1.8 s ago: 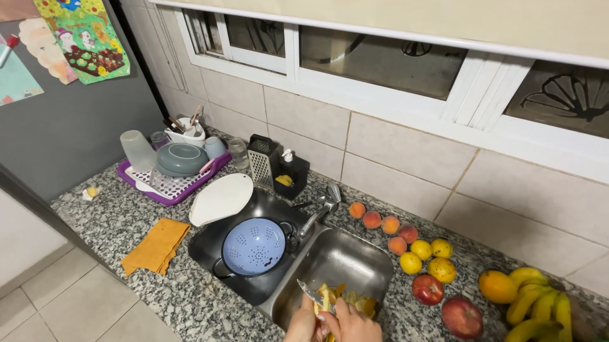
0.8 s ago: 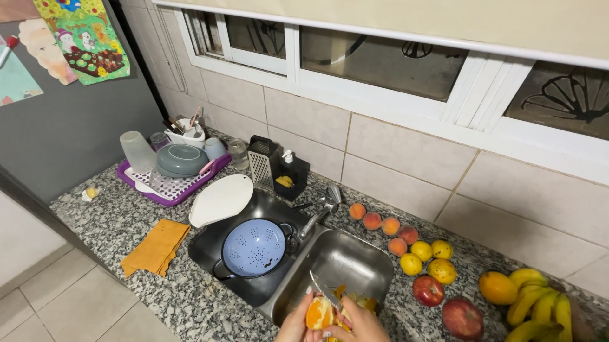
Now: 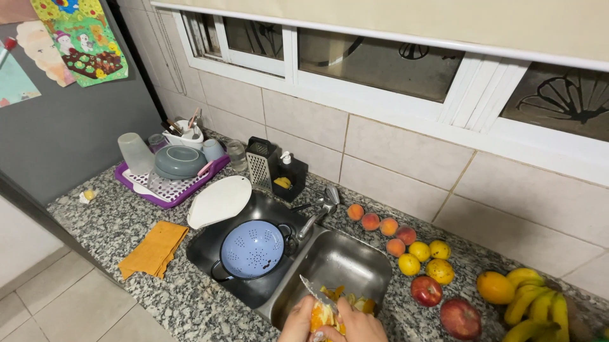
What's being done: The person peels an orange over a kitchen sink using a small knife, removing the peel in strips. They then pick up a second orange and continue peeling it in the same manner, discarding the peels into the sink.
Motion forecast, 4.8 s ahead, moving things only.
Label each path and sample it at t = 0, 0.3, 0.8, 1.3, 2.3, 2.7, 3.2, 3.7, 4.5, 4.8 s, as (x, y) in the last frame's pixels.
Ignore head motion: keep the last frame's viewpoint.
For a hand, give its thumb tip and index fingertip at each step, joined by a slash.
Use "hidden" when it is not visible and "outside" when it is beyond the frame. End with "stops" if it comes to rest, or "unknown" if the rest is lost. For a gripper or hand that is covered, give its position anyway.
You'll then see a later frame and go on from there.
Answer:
peeled orange: (323, 317) (322, 316) (318, 310) (318, 317) (324, 305) (324, 307) (326, 304) (328, 305) (321, 304) (317, 296)
small knife: (320, 295) (317, 295) (324, 296) (312, 303) (337, 280) (338, 277) (346, 275) (335, 296) (326, 292) (334, 305)
left hand: (317, 299)/(319, 308) (318, 295)/(324, 304) (309, 292)/(316, 301) (312, 286)/(325, 299) (309, 292)/(334, 299) (308, 293)/(339, 293) (314, 294)/(335, 303) (321, 309)/(325, 284) (329, 306)/(325, 286) (329, 305)/(322, 279)
right hand: (319, 323)/(339, 303) (319, 324)/(337, 306) (317, 323)/(342, 306) (326, 314)/(339, 315) (338, 300)/(340, 290) (339, 298)/(336, 295) (349, 293)/(345, 291) (338, 316)/(348, 307) (335, 312)/(348, 306) (340, 307)/(339, 333)

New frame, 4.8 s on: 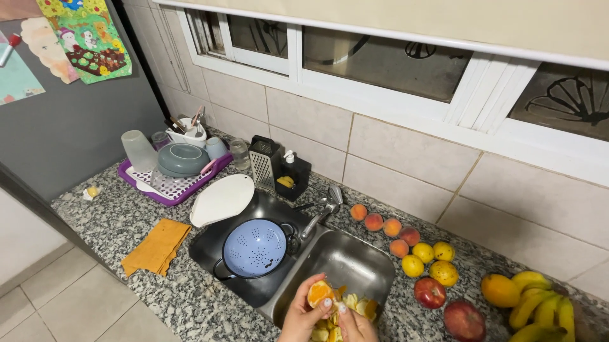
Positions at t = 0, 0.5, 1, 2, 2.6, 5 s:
peeled orange: (320, 294) (309, 292) (304, 286) (303, 261) (307, 275) hidden
small knife: (336, 304) (352, 270) (352, 277) hidden hidden hidden
left hand: (331, 303)/(325, 277) (299, 289)/(309, 286) (296, 278)/(300, 278) (311, 265)/(307, 252) (303, 260)/(315, 267) (500, 307)/(507, 272)
right hand: (343, 306)/(341, 331) (347, 293)/(363, 295) (350, 292)/(347, 293) (349, 213)/(331, 191) (349, 215)/(331, 190) unknown

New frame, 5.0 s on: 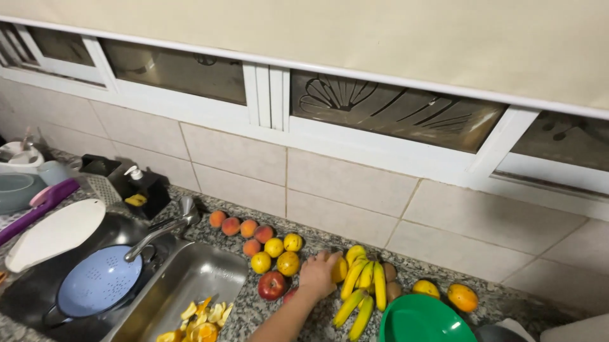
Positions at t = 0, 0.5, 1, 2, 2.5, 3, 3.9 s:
large yellow-skinned orange: (337, 269) (281, 304) outside outside (150, 333) (108, 335) (99, 341)
small knife: hidden hidden (160, 341) (134, 320) (144, 312) (144, 311) (139, 314)
left hand: (331, 288)/(338, 254) (279, 319)/(274, 287) outside/(134, 338) (131, 331)/(134, 320) (137, 313)/(157, 305) outside/(124, 303) outside/(109, 313)

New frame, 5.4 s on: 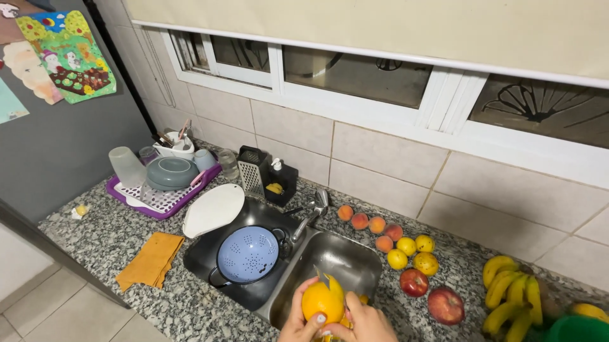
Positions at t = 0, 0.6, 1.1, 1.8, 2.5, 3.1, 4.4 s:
small knife: (325, 281) (319, 281) (311, 285) (326, 278) (323, 282) (329, 276) (329, 278)
left hand: (323, 315)/(317, 281) (318, 301)/(310, 278) (314, 293)/(306, 283) (323, 308)/(319, 280) (327, 301)/(315, 280) (325, 312)/(320, 275) (321, 305)/(319, 276)
right hand: (327, 327)/(345, 307) (324, 315)/(346, 307) (319, 315)/(342, 307) (325, 319)/(350, 303) (333, 312)/(351, 304) (345, 297)/(341, 303) (339, 309)/(350, 296)

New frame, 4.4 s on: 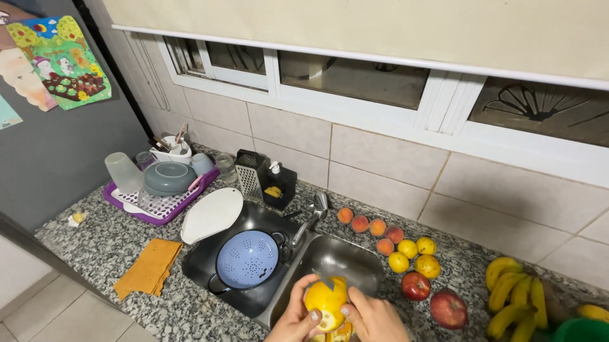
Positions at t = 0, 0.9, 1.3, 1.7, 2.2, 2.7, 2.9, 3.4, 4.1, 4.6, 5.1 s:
large yellow-skinned orange: (325, 303) (320, 304) (313, 294) (317, 295) (308, 296) (317, 314) (319, 316) (321, 313) (322, 309) (325, 311) (321, 304)
small knife: (328, 283) (315, 289) (325, 285) (336, 304) (351, 313) (338, 299) (334, 298) (333, 296) (331, 292) (330, 296) (327, 287)
left hand: (320, 311)/(318, 281) (325, 299)/(311, 287) (323, 303)/(307, 274) (326, 309)/(312, 277) (302, 299)/(304, 274) (312, 328)/(322, 290) (314, 330)/(323, 291) (320, 333)/(324, 288) (329, 328)/(323, 283) (330, 326)/(324, 287) (328, 315)/(318, 285)
right hand: (338, 314)/(350, 301) (334, 307)/(345, 306) (335, 295)/(342, 327) (341, 299)/(348, 336) (353, 291)/(343, 315) (326, 334)/(349, 315) (321, 337)/(346, 315) (336, 332)/(350, 307) (335, 329)/(354, 311) (338, 330)/(352, 312) (327, 330)/(352, 304)

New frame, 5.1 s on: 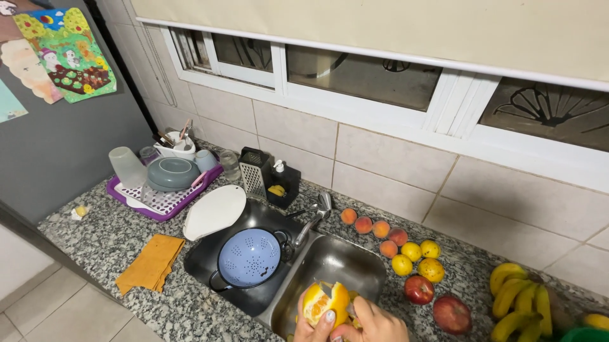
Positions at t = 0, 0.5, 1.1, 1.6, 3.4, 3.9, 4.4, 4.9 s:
large yellow-skinned orange: (324, 305) (328, 309) (323, 303) (317, 304) hidden (326, 304) (325, 300) (315, 294)
small knife: (329, 288) (329, 292) (322, 286) (317, 292) (339, 290) (333, 285) (331, 280) (339, 306)
left hand: (331, 316)/(321, 286) (326, 317)/(322, 283) (329, 313)/(315, 287) (328, 305)/(307, 290) unknown
right hand: (330, 331)/(355, 305) (335, 331)/(354, 305) (332, 317)/(350, 308) (332, 313)/(348, 313) (339, 324)/(351, 306) (340, 314)/(357, 304) (325, 322)/(356, 307) (326, 312)/(353, 317)

